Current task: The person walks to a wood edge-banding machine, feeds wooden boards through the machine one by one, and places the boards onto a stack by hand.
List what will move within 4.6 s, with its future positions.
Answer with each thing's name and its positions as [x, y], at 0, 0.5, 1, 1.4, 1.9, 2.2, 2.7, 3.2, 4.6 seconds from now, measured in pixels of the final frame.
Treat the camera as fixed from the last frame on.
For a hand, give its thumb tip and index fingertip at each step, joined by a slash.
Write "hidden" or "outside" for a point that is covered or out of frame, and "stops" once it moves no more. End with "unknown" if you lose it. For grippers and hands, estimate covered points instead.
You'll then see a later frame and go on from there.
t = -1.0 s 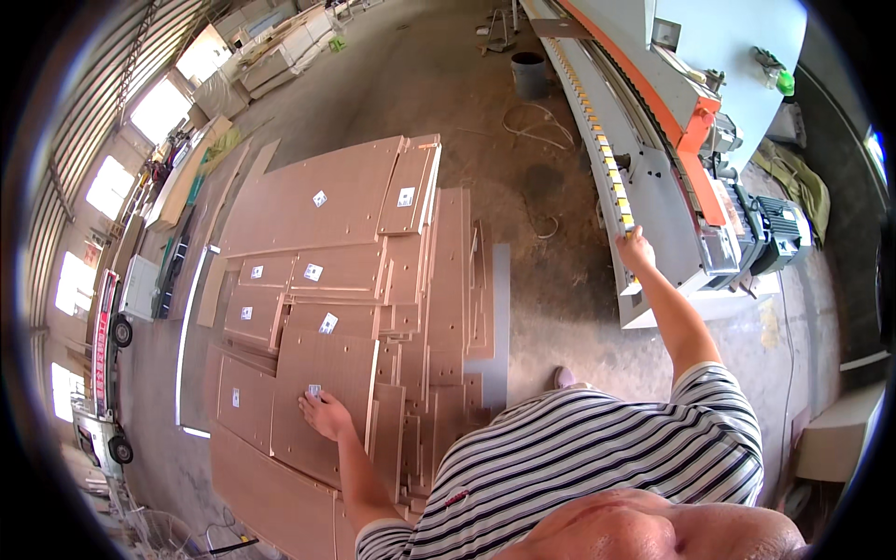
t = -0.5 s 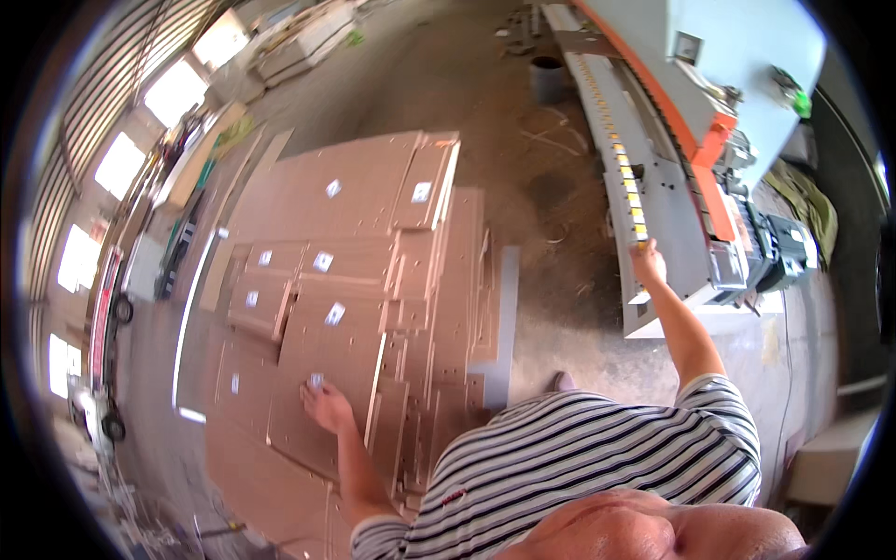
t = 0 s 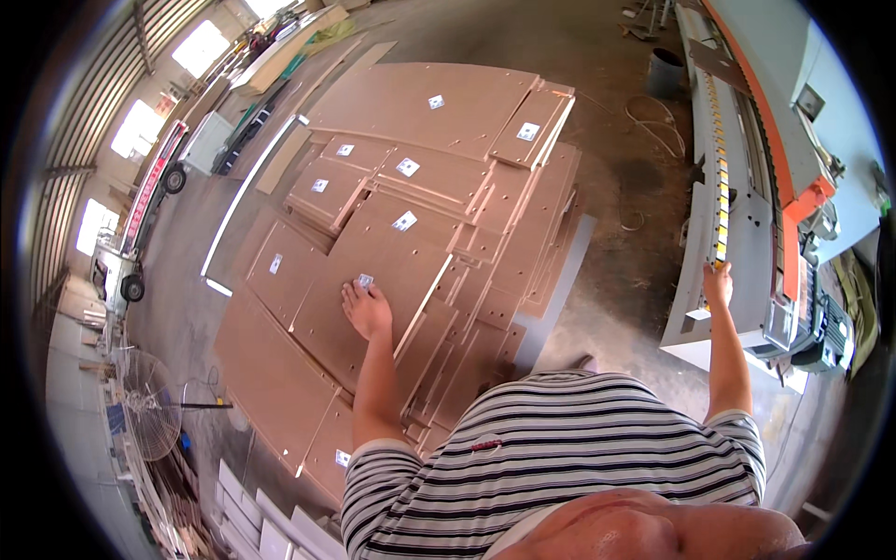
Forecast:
brown wooden board with white label: [718, 66] [718, 66] [718, 66] [718, 66] [718, 66] [718, 66] [718, 66] [746, 231] [348, 327]
left hand: [369, 287]/[352, 282] [368, 289]/[353, 284] [364, 290]/[350, 284] [364, 289]/[350, 283] [364, 288]/[348, 282] [392, 299]/[377, 287] [516, 347]/[511, 328] [538, 359]/[536, 349] [432, 367]/[401, 341]
right hand: [708, 264]/[722, 266] [707, 262]/[720, 266] [703, 263]/[718, 269] [705, 266]/[718, 272] [704, 265]/[716, 272] [708, 263]/[717, 272] [754, 240]/[744, 241] [756, 279]/[754, 274] [460, 331]/[458, 343]

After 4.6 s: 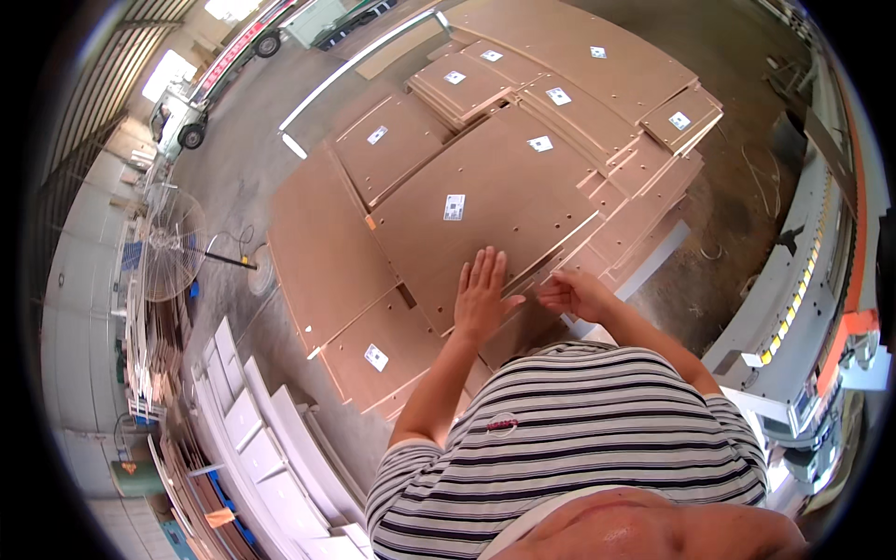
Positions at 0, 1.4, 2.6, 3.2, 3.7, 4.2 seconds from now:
brown wooden board with white label: [476, 214] [506, 205] stops
brown wooden board with white label: [830, 153] [830, 153] [817, 290] [794, 321] [570, 178] [391, 161]
left hand: [519, 294]/[501, 255] [618, 324]/[621, 293] [767, 254]/[764, 261] [698, 281]/[702, 275] [583, 261]/[571, 242] [386, 210]/[385, 209]
right hand: [558, 270]/[550, 281] [704, 363]/[698, 363] [715, 429]/[712, 426] [763, 420]/[760, 408] [653, 241]/[646, 223] [455, 212]/[451, 208]

